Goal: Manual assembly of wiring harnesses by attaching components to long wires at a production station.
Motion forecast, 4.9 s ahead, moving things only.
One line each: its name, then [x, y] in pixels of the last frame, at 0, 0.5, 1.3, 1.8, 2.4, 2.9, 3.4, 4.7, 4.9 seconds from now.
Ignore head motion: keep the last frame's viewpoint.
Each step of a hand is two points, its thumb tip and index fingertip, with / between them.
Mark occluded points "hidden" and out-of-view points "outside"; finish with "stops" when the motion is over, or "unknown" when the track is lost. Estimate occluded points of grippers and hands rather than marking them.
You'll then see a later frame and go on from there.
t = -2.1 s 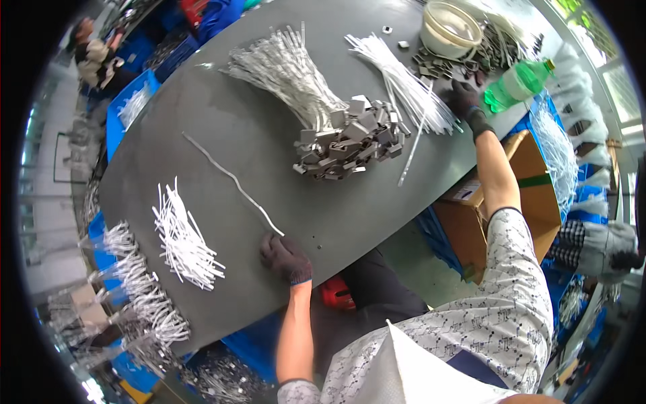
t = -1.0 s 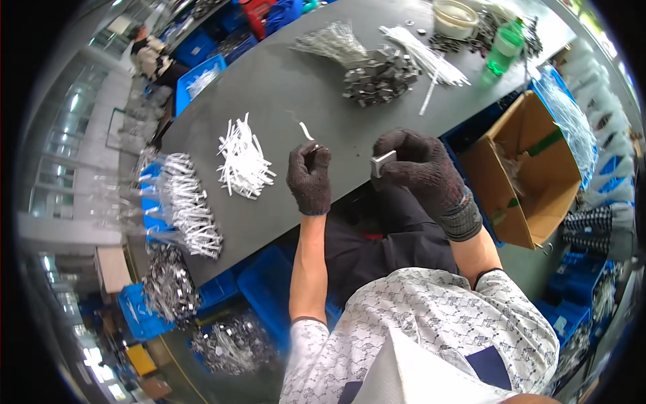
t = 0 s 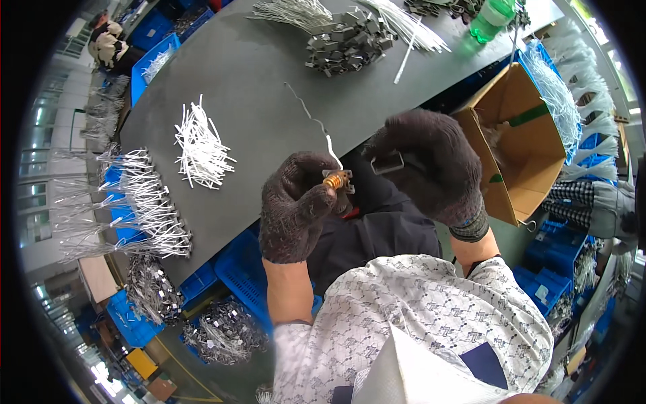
wire with copper coil end: [326, 133] [322, 145] [303, 143] [306, 155] [315, 150] [316, 147] [326, 137] [253, 116] [259, 97]
small metal cover: [388, 163] [392, 190] [364, 189] [357, 186] [356, 202] [348, 215] [346, 211] [337, 179] [314, 151]
left hand: [327, 196]/[329, 167] [353, 214]/[337, 185] [360, 208]/[342, 179] [352, 204]/[337, 184] [351, 218]/[337, 192] [335, 224]/[329, 201] [340, 212]/[336, 195] [329, 157]/[332, 163] [310, 133]/[315, 138]
right hand: [384, 170]/[389, 148] [401, 201]/[386, 178] [378, 196]/[360, 171] [374, 195]/[358, 168] [375, 206]/[356, 187] [369, 223]/[349, 198] [363, 228]/[344, 200] [344, 181]/[335, 147] [324, 159]/[314, 129]

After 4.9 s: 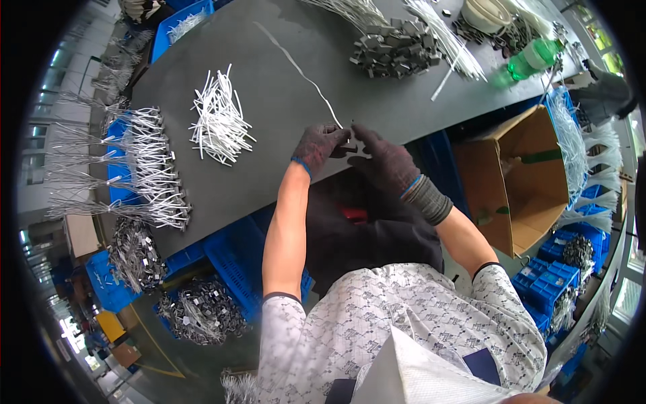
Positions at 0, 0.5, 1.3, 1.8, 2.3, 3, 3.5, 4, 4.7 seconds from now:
wire with copper coil end: [308, 79] [297, 61] stops
small metal cover: [349, 147] [311, 121] stops
wire with metal end piece: hidden hidden [434, 144] [390, 136] [361, 98] [299, 71] stops
short white sleeve tube: hidden hidden [275, 128] [304, 80] [400, 128] [325, 103] stops
wire with metal end piece: hidden hidden hidden hidden hidden hidden [412, 78] [415, 102] [396, 143]
left hand: [348, 129]/[351, 135] [260, 132]/[258, 137] [291, 128]/[291, 131] [333, 76]/[337, 80] [396, 132]/[394, 135] [331, 113]/[335, 122] [253, 144]/[245, 148] [256, 145]/[260, 149] [312, 100]/[321, 105]
right hand: [359, 158]/[358, 126] [395, 61]/[399, 66] [454, 224]/[453, 223] [445, 201]/[445, 200] [429, 190]/[428, 184] [368, 101]/[380, 87] [404, 104]/[407, 103] [409, 135]/[407, 131] [447, 185]/[445, 179]

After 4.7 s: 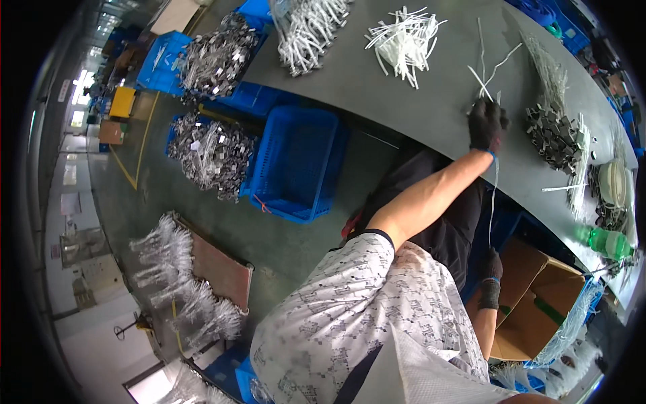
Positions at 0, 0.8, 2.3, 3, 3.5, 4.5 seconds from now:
wire with metal end piece: [495, 187] [521, 95] [491, 62] stops
short white sleeve tube: [479, 82] [513, 147] hidden hidden hidden hidden
wire with metal end piece: hidden hidden hidden [536, 152] [517, 197] [485, 184]
short white sleeve tube: hidden hidden hidden hidden [451, 90] [508, 104]
left hand: [495, 101]/[496, 110] [513, 168]/[504, 169] [396, 87]/[400, 92] [398, 90]/[402, 80] [447, 104]/[451, 104] [513, 135]/[510, 138]
right hand: [488, 251]/[490, 247] [508, 173]/[521, 164] [524, 136]/[522, 142] [514, 159]/[511, 161] [484, 251]/[484, 248] [475, 252]/[474, 249]

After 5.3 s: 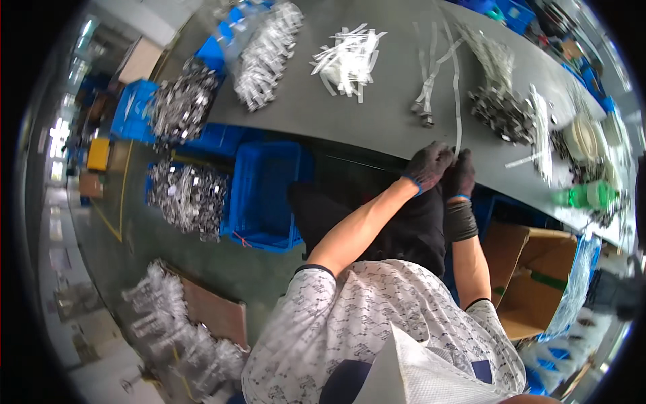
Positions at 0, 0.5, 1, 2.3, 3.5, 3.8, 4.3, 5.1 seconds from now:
wire with metal end piece: [456, 86] [460, 100] hidden hidden hidden hidden hidden hidden
blue perforated crate with orange tie: [268, 195] [275, 176] [272, 203] [241, 214] [265, 390] outside outside outside
left hand: [456, 156]/[452, 155] [289, 204]/[291, 205] [294, 239]/[297, 246] [263, 232]/[272, 226] [302, 385]/[308, 379] outside outside outside
right hand: [456, 157]/[462, 151] [402, 116]/[406, 108] [293, 130]/[293, 128] [229, 207]/[232, 199] [203, 374]/[204, 374] outside outside outside

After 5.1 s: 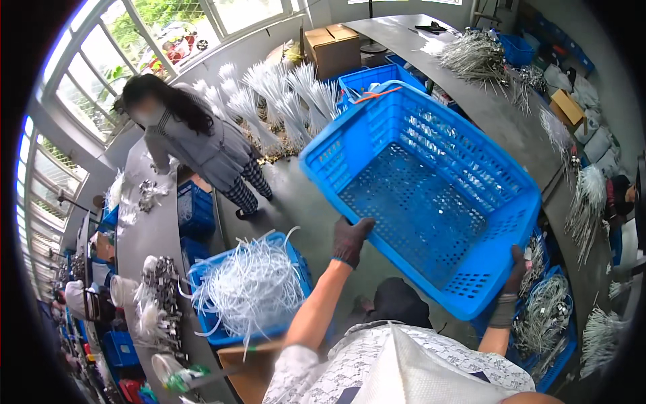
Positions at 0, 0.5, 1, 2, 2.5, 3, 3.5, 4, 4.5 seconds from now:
blue perforated crate with orange tie: [422, 197] [420, 125] [402, 77] [360, 56] [345, 55] [336, 51] [334, 47] [331, 52] [345, 50]
left hand: [370, 219]/[366, 215] [353, 104]/[355, 112] [340, 43]/[344, 55] [329, 46]/[331, 53] [321, 34]/[327, 45] [320, 27]/[320, 31] [341, 20]/[331, 23] [319, 32]/[312, 34] [341, 21]/[338, 24]
right hand: [516, 249]/[508, 243] [492, 122]/[492, 128] [436, 36]/[437, 44] [373, 34]/[376, 37] [335, 31]/[336, 34] [368, 42]/[372, 41] [419, 67]/[423, 66] stops

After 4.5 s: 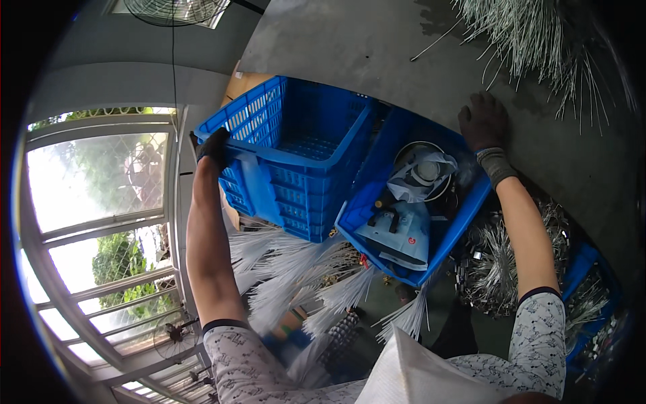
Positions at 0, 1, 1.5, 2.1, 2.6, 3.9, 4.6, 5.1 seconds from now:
blue perforated crate with orange tie: [291, 154] [330, 150] [355, 152] [314, 158] [316, 159] hidden hidden hidden
left hand: [223, 127]/[227, 132] [286, 193]/[273, 198] [305, 196]/[294, 200] [281, 208]/[268, 203] [371, 401]/[369, 400] [534, 394]/[536, 393] [559, 396]/[561, 396] unknown
right hand: [470, 107]/[475, 99] [481, 105]/[488, 95] [488, 106]/[494, 96] [470, 101]/[479, 93] [472, 113]/[479, 102] outside outside outside

